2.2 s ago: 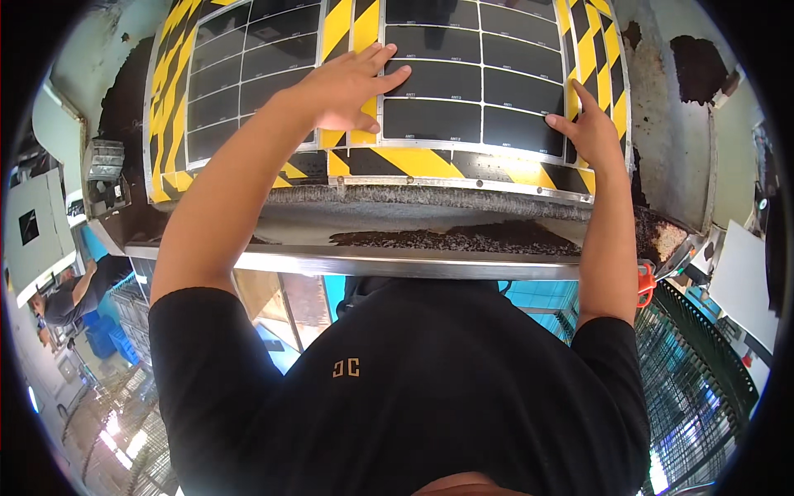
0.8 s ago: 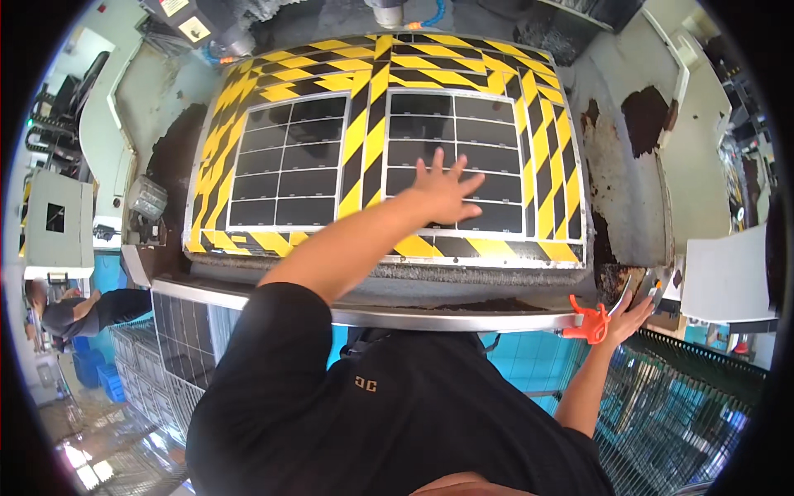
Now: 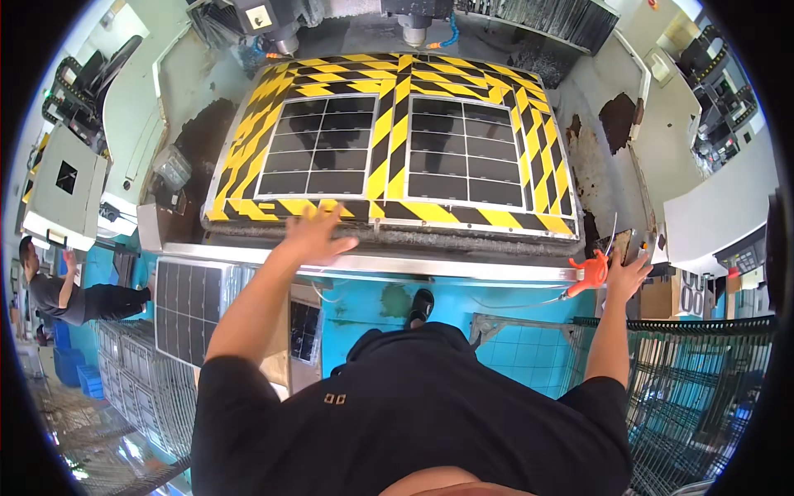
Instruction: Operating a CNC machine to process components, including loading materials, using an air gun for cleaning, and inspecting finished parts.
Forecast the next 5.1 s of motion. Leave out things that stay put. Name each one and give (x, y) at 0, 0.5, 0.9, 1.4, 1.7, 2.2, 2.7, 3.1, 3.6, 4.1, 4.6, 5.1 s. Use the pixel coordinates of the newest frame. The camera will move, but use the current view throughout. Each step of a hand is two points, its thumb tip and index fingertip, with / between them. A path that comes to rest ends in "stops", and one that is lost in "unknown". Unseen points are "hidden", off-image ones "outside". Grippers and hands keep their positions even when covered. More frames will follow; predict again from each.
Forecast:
orange air blow gun: (592, 272) (591, 271) (514, 170) (435, 110) (332, 134) (309, 187) (543, 346) (545, 354) stops
left hand: (355, 248)/(338, 206) (303, 279)/(292, 236) (304, 301)/(292, 265) (312, 340)/(292, 314) (318, 355)/(297, 332) (321, 359)/(299, 338) (328, 356)/(310, 332) (320, 353)/(302, 330) stops
right hand: (620, 248)/(651, 251) (595, 277)/(610, 263) (513, 181)/(513, 175) (438, 123)/(457, 115) (341, 150)/(358, 133) (315, 205)/(330, 193) (536, 355)/(544, 344) (602, 324)/(627, 324) stops

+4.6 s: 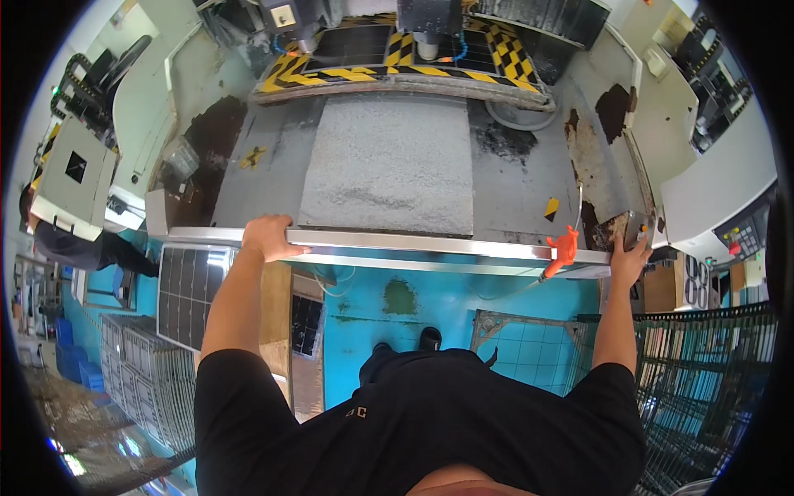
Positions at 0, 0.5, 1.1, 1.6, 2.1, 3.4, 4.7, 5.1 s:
left hand: (306, 250)/(288, 226) (305, 251)/(287, 229) (289, 231)/(279, 209) (338, 202)/(329, 210) (355, 219)/(350, 204) (357, 222)/(341, 210) (368, 219)/(352, 209) (365, 215)/(350, 204)
right hand: (620, 233)/(648, 234) (618, 233)/(646, 234) (606, 201)/(632, 199) unknown

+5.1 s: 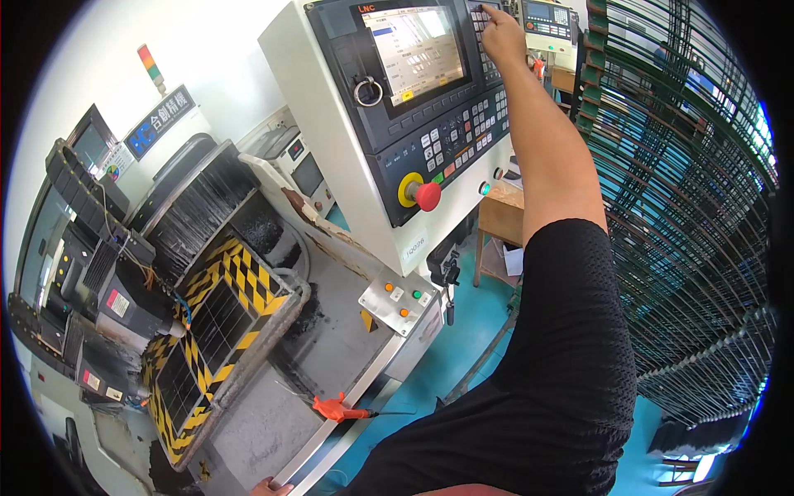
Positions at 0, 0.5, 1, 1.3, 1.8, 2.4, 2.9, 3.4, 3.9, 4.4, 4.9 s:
orange air blow gun: (335, 409) (335, 409) (335, 409) (335, 409) (335, 409) (335, 409) (335, 409) (335, 409) (335, 409) (275, 399) (305, 495)
left hand: (287, 483)/(274, 482) (289, 482)/(273, 477) (286, 480)/(277, 484) (282, 480)/(273, 489) (289, 482)/(275, 484) (289, 460)/(261, 455) outside outside outside outside outside
right hand: (492, 19)/(485, 5) (505, 46)/(511, 39) (505, 72)/(511, 78) (501, 62)/(498, 72) (491, 64)/(509, 67) (382, 423)/(355, 398) (282, 482)/(263, 468) (274, 456)/(256, 439) (393, 373)/(395, 349) (323, 386)/(312, 372) (318, 480)/(303, 465)

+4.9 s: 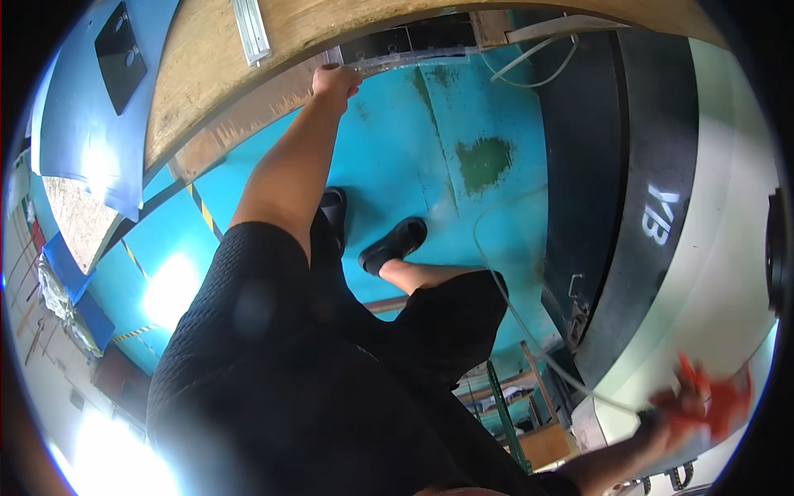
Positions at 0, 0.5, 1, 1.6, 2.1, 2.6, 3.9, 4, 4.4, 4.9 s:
orange air blow gun: (707, 403) (430, 117) (410, 102) (447, 75) (485, 51) (377, 32) outside hidden hidden hidden
small black plate with two holes: hidden (380, 44) (380, 44) (380, 44) (380, 44) (370, 52) (620, 425) hidden hidden hidden
left hand: (352, 71)/(351, 68) (350, 69)/(349, 65) (357, 70)/(356, 66) (355, 68)/(349, 61) (349, 60)/(346, 52) (351, 64)/(348, 59) (679, 460)/(710, 411) unknown
right hand: (683, 388)/(701, 365) (444, 145)/(468, 147) (431, 129)/(456, 137) (458, 99)/(476, 111) (491, 73)/(500, 68) (381, 57)/(401, 53) outside outside outside outside

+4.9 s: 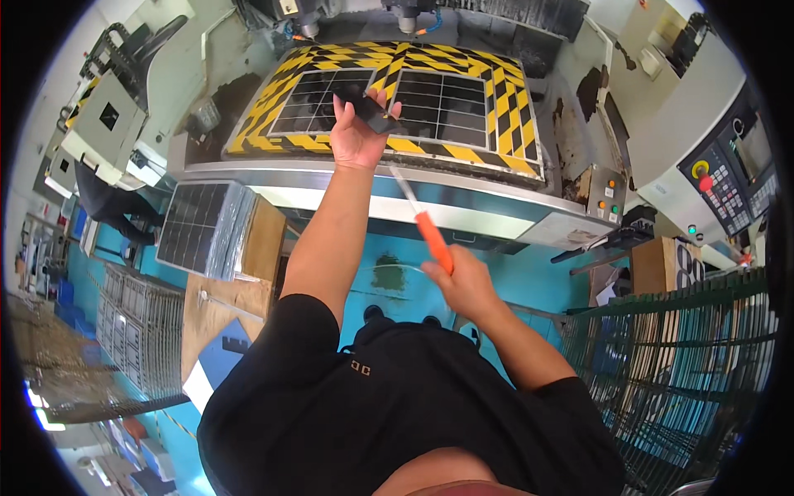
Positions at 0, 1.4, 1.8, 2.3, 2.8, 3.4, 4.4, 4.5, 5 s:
orange air blow gun: (434, 242) (466, 243) (460, 272) (447, 259) (486, 176) (443, 227) stops
small black plate with two holes: (367, 109) (364, 126) (339, 137) (337, 179) (309, 274) (264, 344) (240, 389) stops
left hand: (346, 101)/(346, 89) (369, 143)/(364, 99) (333, 111)/(334, 94) (305, 138)/(328, 130) (262, 223)/(308, 217) (209, 371)/(222, 346) (223, 391)/(226, 381) (224, 390)/(227, 380) (228, 386)/(237, 378)
right hand: (428, 261)/(447, 261) (458, 265)/(476, 244) (452, 297)/(470, 275) (436, 287)/(454, 275) (441, 200)/(458, 176) (273, 384)/(271, 368) (244, 423)/(244, 410) (243, 424)/(243, 413) (237, 413)/(238, 409)

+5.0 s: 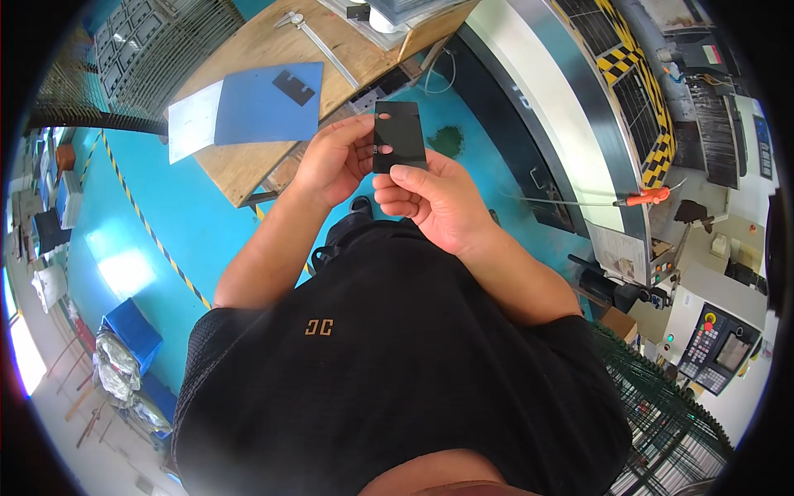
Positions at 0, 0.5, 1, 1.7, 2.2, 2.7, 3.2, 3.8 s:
small black plate with two holes: (399, 136) (398, 134) (381, 121) (229, 235) (225, 265) (243, 306) (285, 359) (267, 373)
left hand: (366, 119)/(387, 118) (364, 115)/(384, 115) (346, 114)/(362, 105) (233, 274)/(234, 258) (233, 299)/(234, 286) (227, 343)/(235, 310) (280, 372)/(270, 352) (263, 383)/(259, 363)
right hand: (401, 166)/(388, 160) (398, 164)/(387, 162) (388, 162)/(381, 159) (242, 210)/(242, 204) (234, 239)/(231, 234) (235, 273)/(237, 272) (251, 363)/(258, 357) (247, 362)/(250, 358)

